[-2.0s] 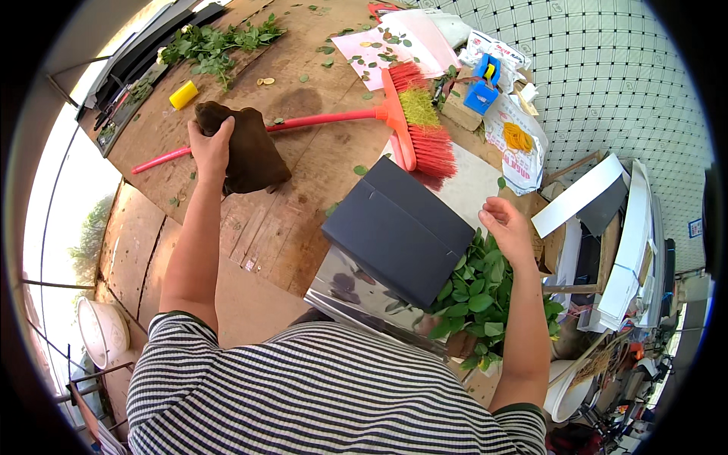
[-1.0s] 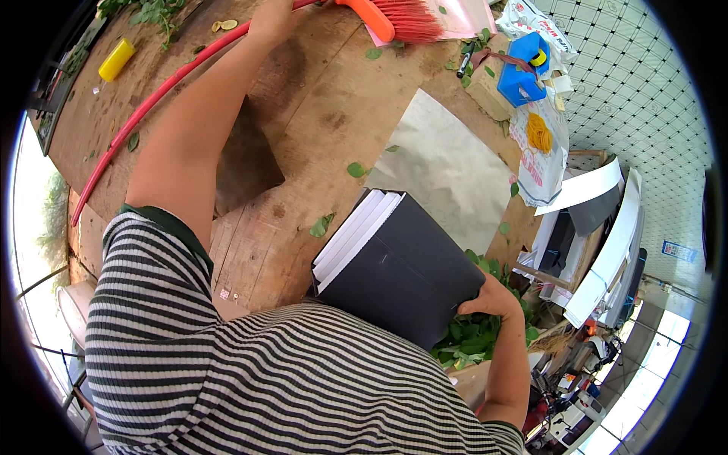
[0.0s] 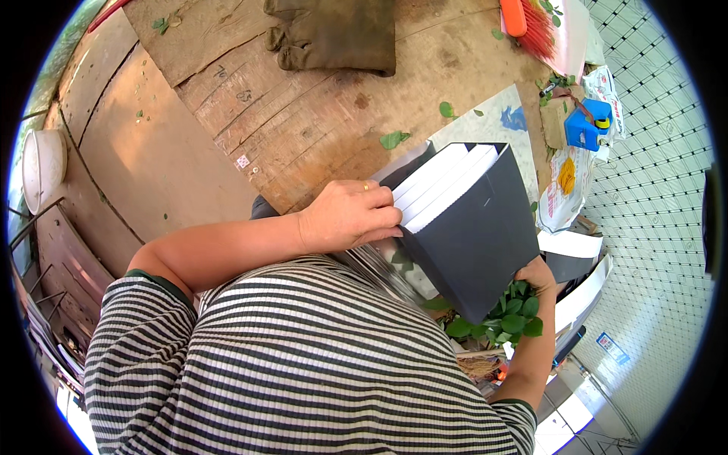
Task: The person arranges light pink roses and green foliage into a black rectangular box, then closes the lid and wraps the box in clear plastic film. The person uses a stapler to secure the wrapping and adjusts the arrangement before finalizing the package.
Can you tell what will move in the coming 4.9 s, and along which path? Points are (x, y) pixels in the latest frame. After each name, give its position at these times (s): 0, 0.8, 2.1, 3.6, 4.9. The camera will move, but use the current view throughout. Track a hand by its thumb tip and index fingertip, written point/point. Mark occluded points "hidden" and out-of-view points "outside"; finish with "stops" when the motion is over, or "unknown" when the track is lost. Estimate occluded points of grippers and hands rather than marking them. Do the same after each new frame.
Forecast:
clear plastic wrapping sheet: (392, 267) (382, 256) (374, 256) (398, 290) (461, 230)
left hand: (396, 235)/(389, 220) (355, 245)/(356, 224) (334, 237)/(355, 193) (372, 240)/(395, 215) (441, 175)/(423, 171)
right hand: (508, 278)/(509, 238) (498, 272)/(519, 232) (355, 273)/(391, 249) (417, 327)/(424, 333) (503, 191)/(499, 202)

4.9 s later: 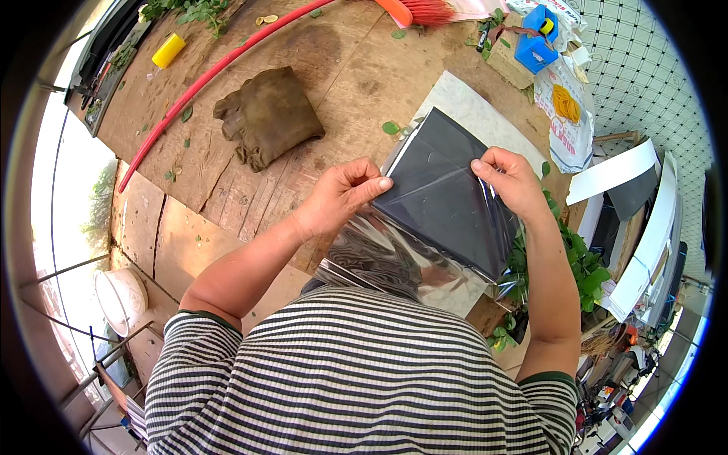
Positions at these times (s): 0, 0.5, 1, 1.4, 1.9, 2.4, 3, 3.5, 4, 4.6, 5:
rose bouquet in black box wrap: (469, 210) (469, 210) (469, 210) (469, 210) (469, 210) (469, 210) (469, 210) (469, 213) (466, 225) (460, 227) (460, 227)
clear plastic wrapping sheet: (438, 222) (444, 219) (464, 217) (459, 209) (461, 215) (448, 219) (458, 214) (444, 212) (447, 217) (477, 176) (467, 193)
strip of clear tape: hidden hidden hidden hidden (538, 57) (470, 191) (478, 183) (475, 197) (478, 209) (488, 205) (488, 205)
left hand: (389, 186)/(376, 192) (469, 185)/(483, 140) (459, 185)/(466, 144) (458, 192)/(466, 153) (459, 193)/(467, 156) (456, 187)/(465, 147) (460, 187)/(469, 147) (320, 132)/(347, 166) (361, 121)/(410, 164) (461, 113)/(459, 102) (432, 170)/(435, 138)
right hand: (472, 164)/(480, 176) (479, 161)/(483, 173) (556, 193)/(564, 185) (549, 28)/(542, 40) (537, 64)/(534, 65) (480, 205)/(485, 202) (480, 157)/(487, 173) (483, 199)/(465, 167) (498, 210)/(465, 168) (500, 153)/(507, 107) (501, 218)/(501, 211)

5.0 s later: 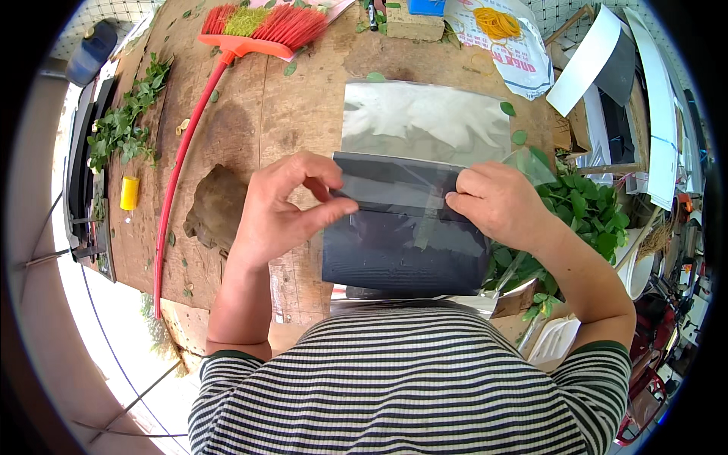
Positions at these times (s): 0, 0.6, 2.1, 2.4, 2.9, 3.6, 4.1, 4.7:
clear plastic wrapping sheet: (407, 210) (430, 221) (387, 230) (386, 226) (386, 229) (377, 229) (370, 230) (412, 215)
left hand: (351, 217)/(338, 183) (360, 289)/(377, 207) (352, 204)/(348, 202) (354, 203)/(347, 198) (356, 204)/(349, 200) (356, 205)/(347, 200) (350, 212)/(321, 171) (352, 269)/(367, 172)
right hand: (467, 207)/(463, 201) (516, 207)/(507, 197) (422, 202)/(407, 169) (413, 178)/(405, 164) (404, 186)/(400, 171) (386, 180)/(380, 170) (380, 185)/(373, 172) (499, 200)/(489, 188)

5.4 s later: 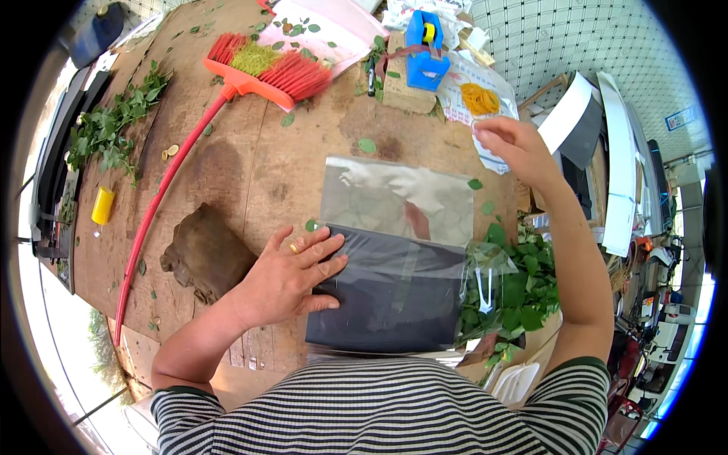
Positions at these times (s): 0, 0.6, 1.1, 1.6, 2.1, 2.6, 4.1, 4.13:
rose bouquet in black box wrap: (423, 293) (423, 293) (423, 293) (423, 293) (410, 306) (413, 298) (438, 289) (438, 289)
clear plastic wrapping sheet: (400, 284) (396, 277) (392, 283) (370, 300) (373, 315) (382, 302) (406, 281) (406, 281)
strip of clear tape: (405, 282) hidden hidden hidden hidden (382, 314) hidden hidden
strip of clear tape: hidden hidden (447, 114) (376, 262) (382, 284) (373, 296) hidden hidden
left hand: (335, 307)/(344, 258) (341, 313)/(347, 269) (340, 308)/(351, 256) (340, 302)/(364, 247) (341, 304)/(359, 248) (339, 303)/(356, 236) (435, 70)/(430, 78) (434, 71)/(429, 77)
right hand: (485, 139)/(479, 130) (452, 35)/(450, 38) (449, 120)/(450, 124) (385, 287)/(377, 267) (388, 288)/(380, 283) (384, 366)/(378, 360) (457, 184)/(451, 192) (458, 183)/(452, 191)

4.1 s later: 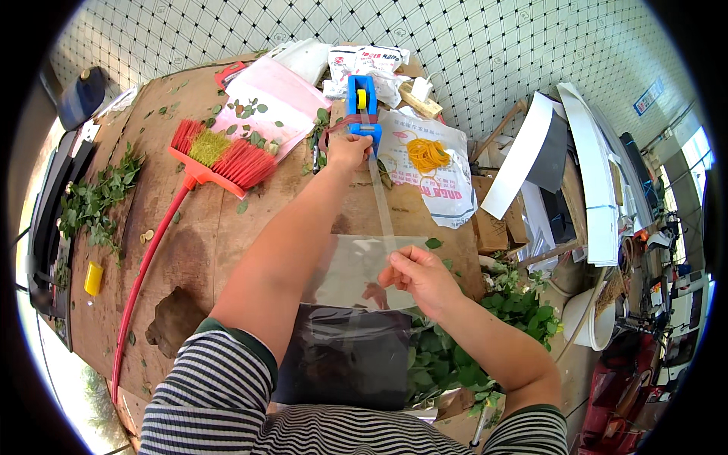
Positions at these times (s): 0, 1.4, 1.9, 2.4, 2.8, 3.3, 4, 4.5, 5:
rose bouquet in black box wrap: (384, 357) (396, 354) (390, 295) (384, 285) (386, 295) (378, 305) (373, 318) stops
clear plastic wrapping sheet: (353, 353) (362, 360) (340, 282) (352, 275) (365, 291) (345, 308) (346, 319) stops
long strip of clear tape: (382, 205) (416, 384) (413, 294) (388, 311) (388, 317) hidden hidden hidden hidden
long strip of clear tape: hidden hidden hidden hidden hidden hidden hidden (378, 190) (387, 336)
left hand: (372, 138)/(369, 145) (388, 355)/(413, 283) (378, 318)/(390, 300) (384, 301)/(385, 287) (380, 297)/(384, 286) (361, 266)/(357, 256) (263, 230)/(269, 230) (373, 132)/(370, 149) (382, 252)/(376, 256)
right hand: (393, 255)/(389, 263) (429, 412)/(421, 410) (413, 322)/(405, 323) (381, 324)/(379, 325) (385, 327)/(394, 335) (391, 308)/(393, 301) (373, 116)/(382, 113) (397, 244)/(389, 233) (401, 410)/(394, 402)

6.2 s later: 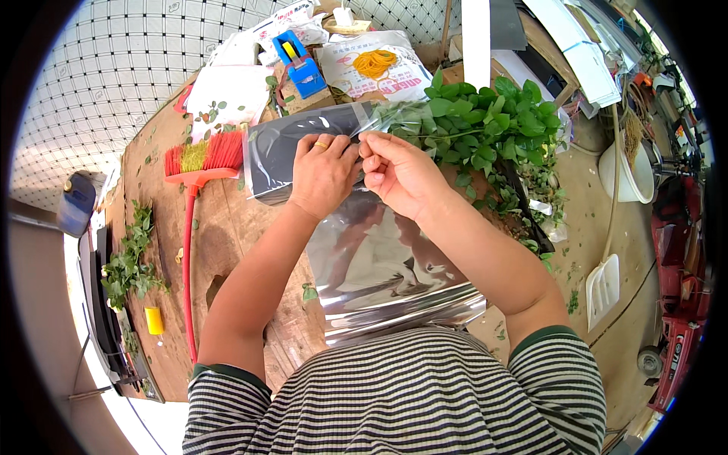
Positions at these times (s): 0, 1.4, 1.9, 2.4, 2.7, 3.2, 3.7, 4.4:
rose bouquet in black box wrap: (355, 134) (339, 200) (330, 209) (330, 209) (336, 200) (320, 154) (318, 157) (319, 176)
clear plastic wrapping sheet: (318, 142) (308, 212) (303, 220) (303, 220) (310, 212) (290, 166) (287, 164) (288, 187)
stack of shiny plastic film sheets: (387, 264) (387, 264) (397, 303) (384, 305) (390, 293) (374, 294) (186, 388) (206, 277)
left hand: (359, 163)/(355, 152) (252, 222)/(233, 207) (346, 319)/(327, 303) (364, 332)/(341, 319) (358, 317)/(345, 313) (329, 298)/(327, 300) (104, 357)/(103, 349) (207, 332)/(210, 329)
right hand: (373, 137)/(365, 138) (441, 298)/(443, 277) (450, 290)/(445, 278) (426, 257)/(416, 242) (396, 201)/(361, 158) (372, 152)/(338, 118) (377, 151)/(350, 115) (398, 333)/(401, 299)

